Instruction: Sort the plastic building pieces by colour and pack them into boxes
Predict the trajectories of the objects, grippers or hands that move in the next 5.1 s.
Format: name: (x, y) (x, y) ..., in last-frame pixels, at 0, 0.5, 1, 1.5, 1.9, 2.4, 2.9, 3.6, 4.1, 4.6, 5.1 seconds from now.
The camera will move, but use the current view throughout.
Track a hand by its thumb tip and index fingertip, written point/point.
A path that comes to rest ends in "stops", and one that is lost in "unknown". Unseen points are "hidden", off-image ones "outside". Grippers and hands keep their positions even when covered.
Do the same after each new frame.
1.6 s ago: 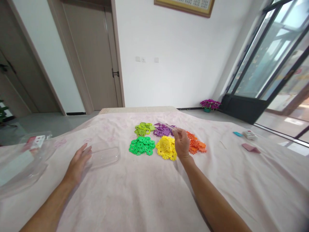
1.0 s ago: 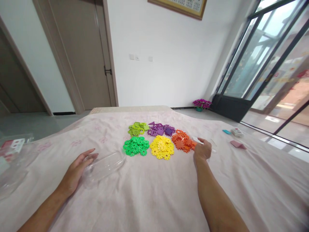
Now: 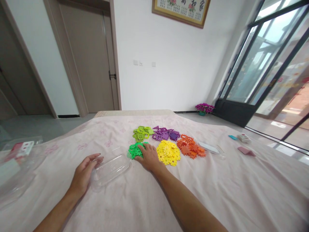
green plastic building pieces: (137, 151) (137, 152) (133, 149) (135, 152) (136, 152) (135, 151) (137, 152) (143, 147) (138, 151) (132, 151) (135, 153)
right hand: (135, 158)/(138, 146) (141, 150)/(139, 147) (131, 149)/(129, 146) (141, 150)/(138, 146) (137, 156)/(141, 148) (141, 156)/(138, 150) (147, 148)/(144, 143) (147, 143)/(145, 139) (120, 157)/(116, 152) (133, 150)/(135, 144) (135, 146)/(136, 146)

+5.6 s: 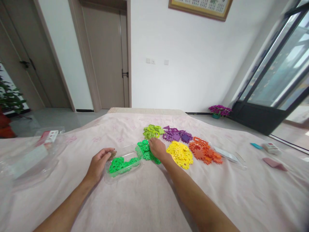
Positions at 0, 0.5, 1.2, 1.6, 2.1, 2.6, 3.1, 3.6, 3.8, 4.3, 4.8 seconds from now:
clear plastic box: (123, 164) (123, 164) (123, 164) (123, 164) (123, 164) (123, 164) (123, 164) (123, 164) (121, 163) (117, 162) (118, 162)
green plastic building pieces: (147, 150) (147, 151) (148, 150) (144, 151) (149, 153) (149, 151) (151, 145) (121, 163) stops
left hand: (112, 152)/(113, 150) (113, 152)/(113, 150) (112, 152)/(113, 150) (112, 152)/(113, 150) (113, 152)/(113, 150) (113, 152)/(113, 150) (113, 152)/(113, 150) (113, 152)/(114, 150) (111, 152)/(111, 149) (107, 152)/(106, 149) (109, 152)/(108, 149)
right hand: (149, 141)/(149, 143) (148, 152)/(147, 144) (151, 144)/(148, 143) (142, 149)/(140, 144) (158, 167)/(152, 149) (160, 152)/(155, 151) (154, 145)/(150, 141) (140, 148)/(136, 145) (148, 149)/(147, 144) (151, 158)/(151, 154) (156, 153)/(151, 152)

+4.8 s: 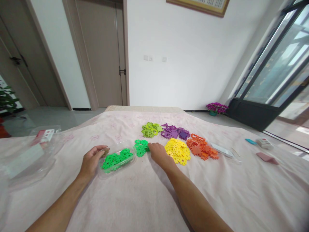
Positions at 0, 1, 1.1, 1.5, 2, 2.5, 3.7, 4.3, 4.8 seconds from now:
right hand: (154, 150)/(150, 149) (142, 150)/(142, 146) (140, 152)/(142, 148) (141, 152)/(142, 148) (139, 145)/(141, 143) (148, 143)/(146, 140) (143, 151)/(144, 149) (136, 143)/(136, 142) (138, 151)/(140, 139)

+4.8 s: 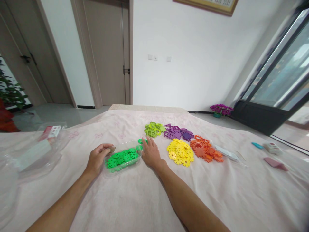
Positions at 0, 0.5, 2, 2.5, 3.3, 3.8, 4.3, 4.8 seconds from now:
clear plastic lid with label: (230, 155) (230, 155) (230, 155) (230, 155) (233, 154) (143, 151) (138, 156) (129, 160)
left hand: (112, 149)/(112, 146) (112, 148)/(112, 146) (118, 148)/(119, 147) (117, 149)/(119, 147) (116, 148)/(119, 146) (117, 148)/(119, 147) (118, 152)/(121, 145) (115, 149)/(118, 145)
right hand: (141, 150)/(143, 139) (140, 148)/(139, 145) (137, 142)/(133, 138) (178, 140)/(173, 134) (230, 144)/(228, 141) (155, 144)/(162, 137) (151, 146)/(156, 144) (147, 150)/(149, 150)

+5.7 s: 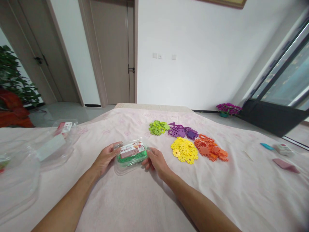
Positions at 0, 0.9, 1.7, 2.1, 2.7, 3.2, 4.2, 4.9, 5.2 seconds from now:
left hand: (122, 148)/(122, 144) (118, 158)/(122, 150) (119, 156)/(122, 149) (120, 158)/(122, 149) (120, 159)/(122, 148) (119, 158)/(123, 148) (119, 155)/(122, 147) (120, 150)/(121, 145) (120, 149)/(121, 144)
right hand: (147, 150)/(144, 153) (150, 151)/(148, 140) (145, 140)/(147, 141) (145, 139)/(147, 144) (144, 140)/(147, 143) (144, 141)/(147, 143) (146, 139)/(145, 143) (147, 137)/(146, 143) (148, 142)/(147, 141)

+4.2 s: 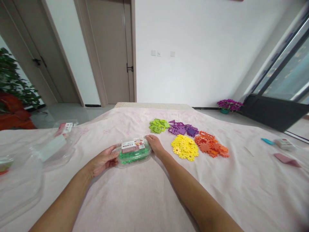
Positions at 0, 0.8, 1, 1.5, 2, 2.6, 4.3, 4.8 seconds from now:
clear plastic box: (133, 154) (134, 153) (134, 152) (133, 153) (133, 153) (143, 152) stops
clear plastic lid with label: (133, 148) (134, 147) (134, 147) (146, 147) (155, 145) (148, 146) (149, 142) (155, 138)
left hand: (120, 153)/(122, 146) (120, 149)/(121, 144) (120, 148)/(121, 143) (120, 145)/(121, 145) (121, 151)/(121, 145) (134, 153)/(132, 158) (13, 193)/(23, 161) unknown
right hand: (146, 137)/(146, 141) (147, 136)/(146, 141) (148, 140)/(147, 139) (157, 136)/(156, 132) (159, 135)/(157, 135) (156, 140)/(157, 135) (156, 140)/(156, 135) (160, 138)/(159, 133)

